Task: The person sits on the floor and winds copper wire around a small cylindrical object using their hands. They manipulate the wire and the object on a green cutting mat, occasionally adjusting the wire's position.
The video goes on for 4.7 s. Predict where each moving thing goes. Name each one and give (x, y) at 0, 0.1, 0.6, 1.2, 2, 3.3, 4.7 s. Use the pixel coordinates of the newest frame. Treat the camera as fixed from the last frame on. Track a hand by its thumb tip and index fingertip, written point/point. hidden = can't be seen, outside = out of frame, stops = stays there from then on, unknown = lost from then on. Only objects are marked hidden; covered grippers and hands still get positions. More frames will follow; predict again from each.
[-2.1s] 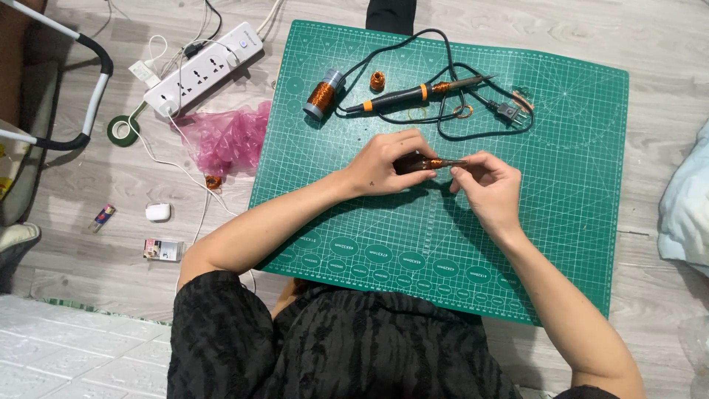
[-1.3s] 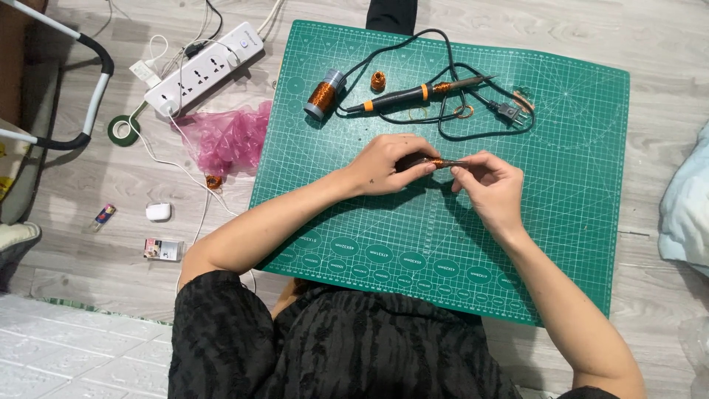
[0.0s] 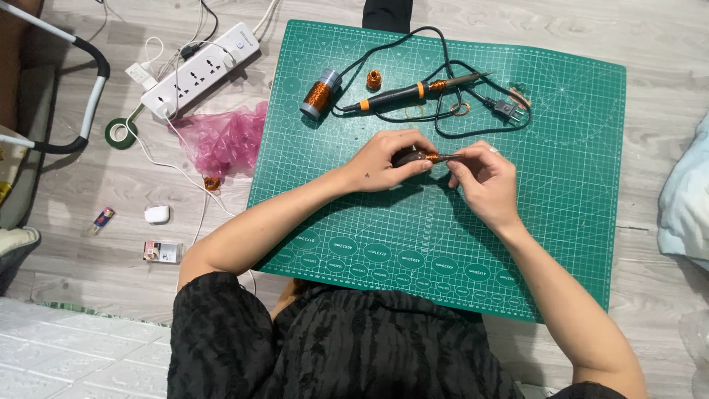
dark-handled tool wrapped with copper wire: (423, 157) (423, 157) (424, 154) (422, 142) stops
left hand: (431, 164)/(434, 154) (430, 162)/(435, 154) (427, 156)/(435, 151) (419, 139)/(430, 137) (421, 142)/(431, 140) (424, 142)/(431, 141) (426, 149)/(435, 146)
right hand: (449, 160)/(449, 155) (450, 160)/(448, 155) (452, 159)/(450, 153) (465, 152)/(463, 147) (461, 165)/(470, 160) (458, 166)/(466, 159) (570, 120)/(600, 105)

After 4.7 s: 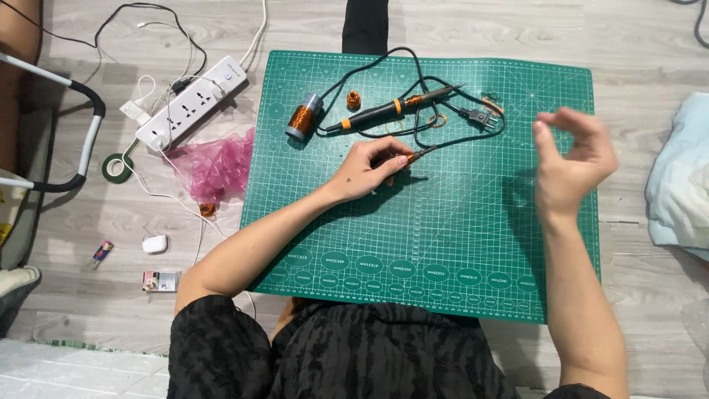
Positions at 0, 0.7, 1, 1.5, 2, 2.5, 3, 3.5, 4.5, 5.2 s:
dark-handled tool wrapped with copper wire: (403, 160) (406, 176) (406, 176) (407, 177) (407, 176) (403, 182) (404, 181) (403, 182) (406, 178) (405, 177)
left hand: (405, 162)/(413, 158) (413, 183)/(414, 173) (413, 182)/(414, 173) (414, 183)/(416, 170) (412, 179)/(416, 170) (414, 198)/(416, 173) (413, 190)/(411, 176) (411, 186)/(413, 180) (414, 187)/(417, 171) (414, 186)/(419, 173)
right hand: (536, 126)/(560, 111) (433, 181)/(431, 173) (432, 184)/(431, 166) (435, 183)/(434, 171) (432, 180)/(431, 173) (430, 178)/(429, 180) (431, 177)/(430, 181) (429, 178)/(430, 182) (433, 177)/(434, 171) (437, 172)/(439, 174)

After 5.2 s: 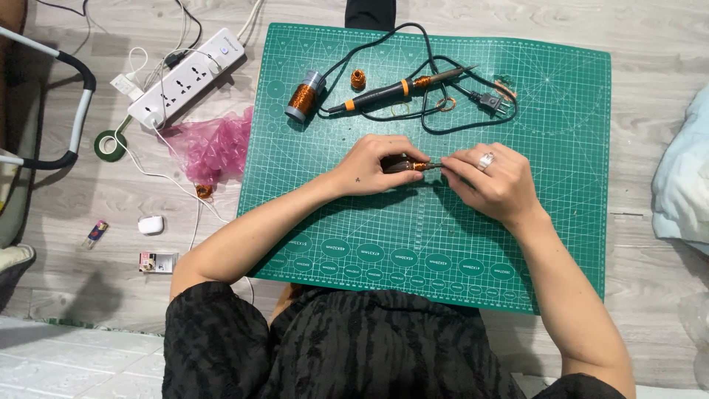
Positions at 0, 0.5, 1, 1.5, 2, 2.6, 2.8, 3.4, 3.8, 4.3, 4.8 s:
dark-handled tool wrapped with copper wire: (411, 165) (408, 158) (397, 141) (385, 129) (383, 116) (387, 120) (396, 135) (395, 134) (386, 122) stops
left hand: (421, 175)/(426, 162) (419, 167)/(423, 153) (408, 145)/(413, 131) (400, 131)/(403, 115) (391, 118)/(392, 104) (397, 122)/(398, 107) (407, 136)/(410, 123) (405, 139)/(410, 125) (397, 126)/(400, 110) stops
right hand: (445, 161)/(447, 163) (455, 157)/(459, 158) (430, 180)/(428, 185) (432, 174)/(431, 176) (447, 165)/(447, 160) (455, 161)/(455, 162) (463, 169)/(469, 169) (414, 216)/(414, 218) (418, 199)/(418, 203) (422, 208)/(421, 210) (425, 193)/(422, 191)

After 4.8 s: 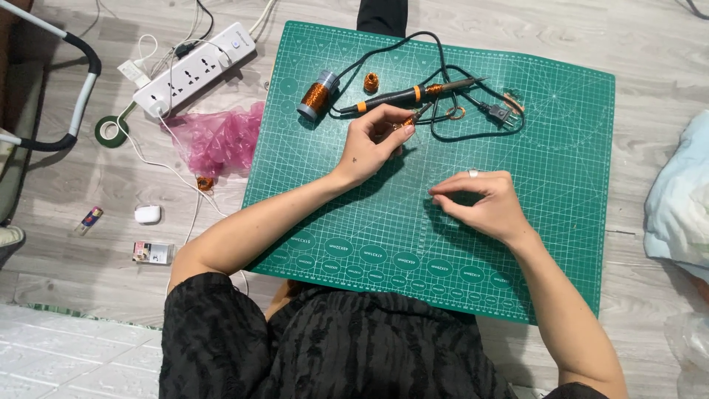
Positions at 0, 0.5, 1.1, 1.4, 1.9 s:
right hand: (435, 197)/(433, 195) (444, 196)/(425, 188) (457, 183)/(441, 169) (462, 174)/(449, 172) (461, 174)/(445, 178)

